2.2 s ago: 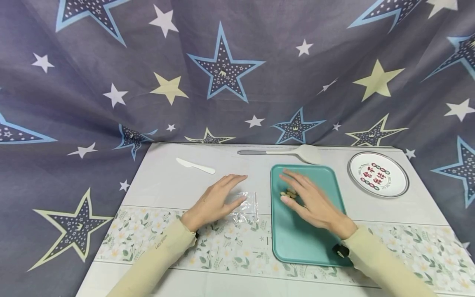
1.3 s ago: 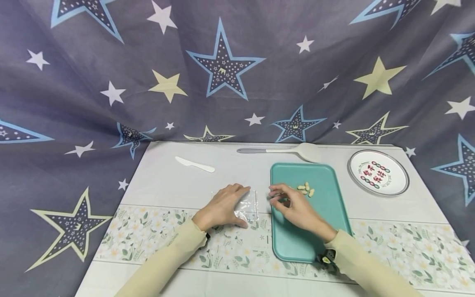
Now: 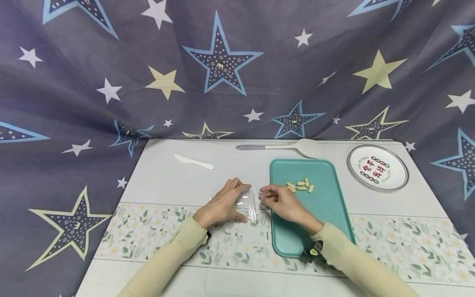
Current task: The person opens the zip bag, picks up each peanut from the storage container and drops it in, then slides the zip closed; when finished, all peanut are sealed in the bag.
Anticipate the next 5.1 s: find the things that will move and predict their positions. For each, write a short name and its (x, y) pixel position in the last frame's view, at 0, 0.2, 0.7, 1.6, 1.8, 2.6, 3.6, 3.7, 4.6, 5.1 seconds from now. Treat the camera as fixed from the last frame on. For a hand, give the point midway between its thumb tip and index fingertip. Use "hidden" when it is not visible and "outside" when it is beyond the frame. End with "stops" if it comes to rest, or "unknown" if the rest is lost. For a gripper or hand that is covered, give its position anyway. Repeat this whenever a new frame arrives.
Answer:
clear plastic zip bag: (245, 204) (246, 204) (245, 201) (242, 191) (242, 191) (239, 186) (239, 186) (239, 186) (245, 189) (250, 194)
left hand: (245, 202) (246, 202) (248, 198) (251, 195) (251, 196) (250, 198) (251, 199) (251, 199) (247, 198) (246, 197)

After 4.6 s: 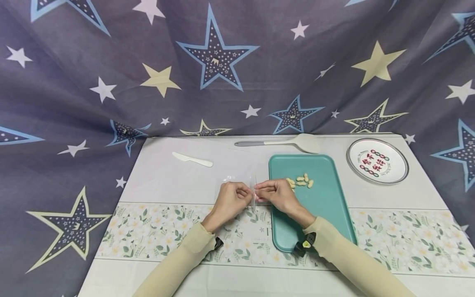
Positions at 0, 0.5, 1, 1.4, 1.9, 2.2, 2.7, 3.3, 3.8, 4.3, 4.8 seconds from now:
clear plastic zip bag: (243, 186) (249, 190) stops
left hand: (246, 194) (245, 194) (240, 191) (251, 192) (255, 192) (255, 191) (254, 190) (254, 190) (255, 191) (253, 187) (253, 185)
right hand: (251, 190) (253, 191) (259, 190) (257, 189) (257, 189) (258, 189) (256, 188) (257, 188) (255, 188) (258, 184) (271, 180)

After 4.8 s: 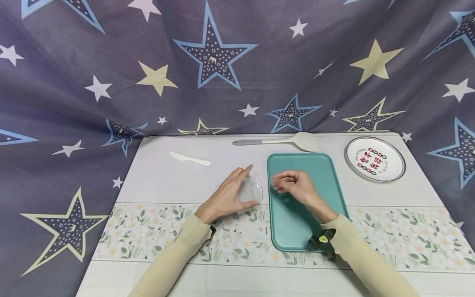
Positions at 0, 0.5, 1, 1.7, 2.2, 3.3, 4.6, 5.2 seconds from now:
peanut in shell: (309, 182) (309, 182) (309, 182) (308, 182) (308, 179) (298, 178) (269, 182) (267, 183)
right hand: (270, 179) (297, 173) (309, 174) (305, 179) (304, 181) (297, 178) (266, 183) (263, 184)

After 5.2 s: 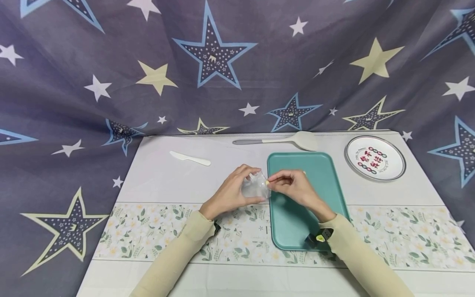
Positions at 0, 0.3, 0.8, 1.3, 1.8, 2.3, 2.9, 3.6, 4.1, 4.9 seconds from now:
right hand: (263, 183) (264, 184) (274, 179) (298, 167) (303, 171) (300, 172) (298, 174) (299, 173) (299, 172) (292, 175)

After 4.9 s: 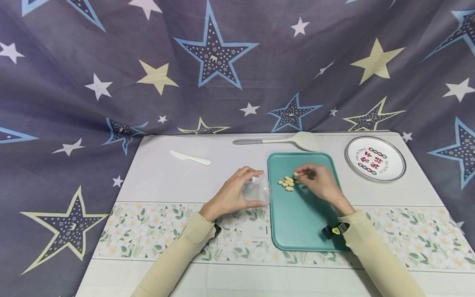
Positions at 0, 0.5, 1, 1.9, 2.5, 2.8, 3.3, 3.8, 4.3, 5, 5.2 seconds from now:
peanut in shell: (296, 174) (285, 175) (274, 181) (270, 186) hidden hidden hidden hidden hidden hidden hidden
right hand: (292, 175) (280, 177) (269, 182) (265, 186) (275, 180) (285, 175) (298, 174) (297, 180) stops

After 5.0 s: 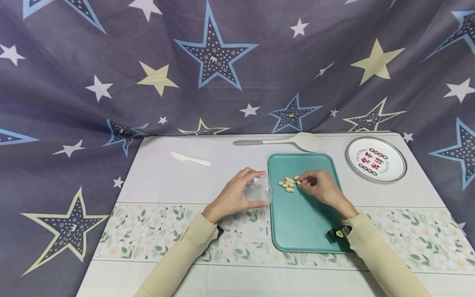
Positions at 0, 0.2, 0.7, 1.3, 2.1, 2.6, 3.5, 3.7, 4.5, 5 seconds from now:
peanut in shell: (298, 182) (299, 181) (296, 181) (284, 182) (273, 185) (272, 187) hidden hidden hidden hidden
right hand: (294, 183) (294, 182) (291, 182) (281, 185) (268, 187) (268, 188) (281, 180) (287, 179) (294, 177) (291, 178)

